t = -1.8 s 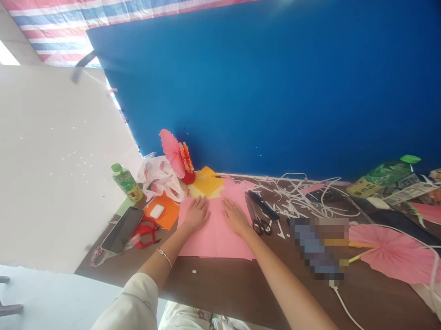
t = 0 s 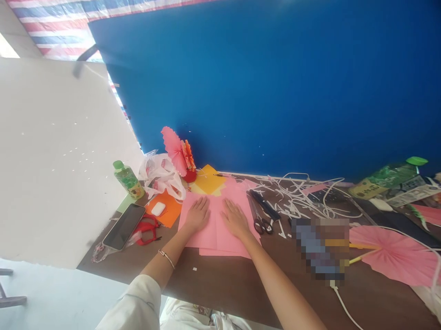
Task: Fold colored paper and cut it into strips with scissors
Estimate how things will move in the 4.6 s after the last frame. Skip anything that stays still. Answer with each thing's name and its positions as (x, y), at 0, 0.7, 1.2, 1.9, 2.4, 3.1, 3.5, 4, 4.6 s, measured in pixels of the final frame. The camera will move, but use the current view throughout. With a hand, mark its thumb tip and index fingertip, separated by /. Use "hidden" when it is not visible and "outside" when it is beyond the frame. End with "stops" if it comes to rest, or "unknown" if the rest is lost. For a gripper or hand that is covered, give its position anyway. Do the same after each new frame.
pink paper sheet: (198, 223) (198, 224) (201, 216) (200, 216) (199, 215) (198, 214) (194, 209) (203, 219) (206, 221)
pink paper sheet: (236, 225) (236, 226) (239, 225) (239, 226) (239, 226) (237, 224) (236, 222) (239, 220) (234, 207)
right hand: (223, 212)/(223, 200) (222, 212)/(224, 199) (221, 216)/(220, 204) (223, 215)/(221, 203) (224, 219)/(222, 206) (223, 218)/(223, 204) (225, 218)/(222, 205) (231, 217)/(228, 209) (237, 214)/(235, 206)

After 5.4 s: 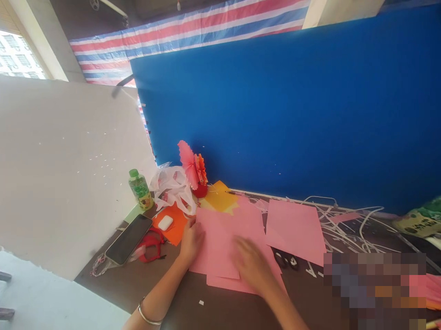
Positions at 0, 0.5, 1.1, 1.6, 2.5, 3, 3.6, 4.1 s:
pink paper sheet: (216, 244) (224, 243) (225, 234) (227, 234) (271, 216) (287, 230) (238, 220) (231, 225)
yellow paper square: (220, 197) (220, 197) (220, 197) (220, 197) (225, 204) (232, 212) (213, 213) (205, 215)
left hand: (201, 231)/(203, 227) (199, 241)/(212, 231) (214, 243)/(220, 242) (202, 234)/(211, 229) (215, 216)/(218, 215) (218, 228)/(231, 226) (215, 231)/(220, 226) (211, 232)/(215, 225)
right hand: (238, 253)/(233, 241) (226, 273)/(221, 256) (240, 257)/(238, 245) (242, 257)/(232, 252) (287, 239)/(286, 244) (284, 241)/(278, 242) (262, 244)/(252, 227) (246, 244)/(243, 236)

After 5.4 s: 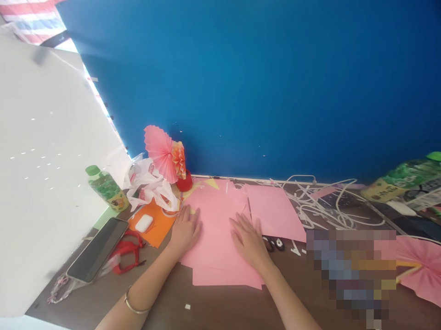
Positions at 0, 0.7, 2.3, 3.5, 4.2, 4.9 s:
pink paper sheet: (215, 216) (215, 217) (218, 213) (222, 243) (220, 241) (220, 239)
left hand: (198, 222)/(199, 209) (197, 222)/(199, 210) (198, 222)/(198, 209) (194, 212)/(199, 214) stops
right hand: (234, 231)/(229, 219) (233, 231)/(230, 221) (224, 195)/(228, 194) (229, 216)/(230, 216) (229, 213)/(226, 214) (231, 212)/(229, 216)

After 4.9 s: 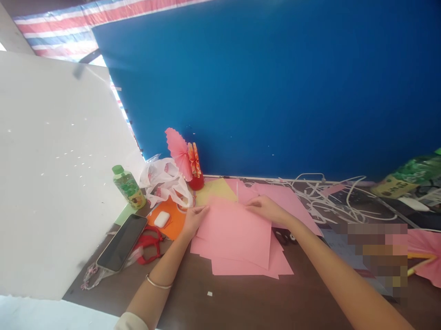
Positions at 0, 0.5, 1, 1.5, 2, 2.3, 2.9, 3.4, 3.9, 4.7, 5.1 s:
pink paper sheet: (237, 233) (238, 233) (238, 234) (236, 232) (241, 222) (240, 230) (235, 236) stops
pink paper sheet: (288, 204) (288, 204) (288, 204) (288, 204) (288, 204) (288, 204) (288, 204) (288, 204) (288, 204) (279, 192) (271, 198)
yellow paper square: hidden hidden hidden hidden (223, 210) (227, 232) (232, 247) stops
black utility knife: hidden hidden hidden hidden hidden hidden hidden hidden hidden (282, 215) (276, 224)
left hand: (210, 208)/(212, 208) (211, 209)/(212, 208) (211, 211)/(213, 208) (209, 209)/(212, 210) (208, 215)/(215, 207) (230, 258)/(240, 246) (242, 269)/(238, 262) (237, 255)/(237, 235) (243, 261)/(243, 237) unknown
right hand: (247, 207)/(244, 211) (247, 209)/(245, 212) (247, 208)/(245, 210) (247, 206)/(243, 207) (251, 197)/(246, 200) (250, 207)/(244, 210) (250, 223)/(242, 228) (251, 226)/(242, 228) unknown

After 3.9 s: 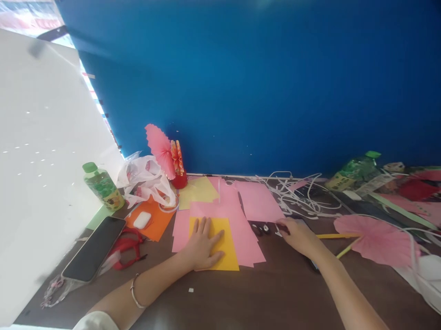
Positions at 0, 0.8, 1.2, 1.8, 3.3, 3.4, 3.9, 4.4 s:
pink paper sheet: (260, 201) (255, 188) (248, 192) stops
black utility knife: hidden (258, 209) (252, 216) (209, 211) (208, 210) (208, 210) (210, 210) (214, 210)

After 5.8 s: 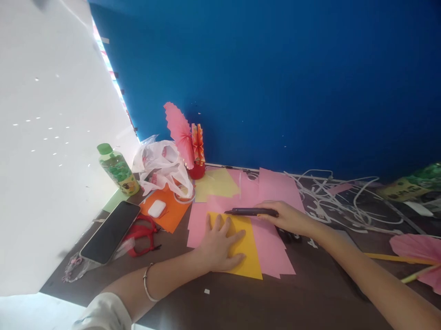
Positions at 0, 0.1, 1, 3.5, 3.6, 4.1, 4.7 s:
pink paper sheet: (236, 230) (236, 230) (236, 230) (236, 230) (236, 230) (236, 230) (231, 241)
yellow paper square: (235, 245) (235, 245) (235, 245) hidden hidden (237, 187) (237, 185)
black utility knife: (253, 212) (253, 212) (264, 214) (308, 214) (311, 213) (306, 219) (314, 225)
right hand: (258, 212)/(249, 209) (259, 212)/(249, 209) (269, 215)/(260, 212) (305, 225)/(307, 211) (309, 226)/(313, 213) (301, 227)/(300, 216) (255, 223)/(254, 211)

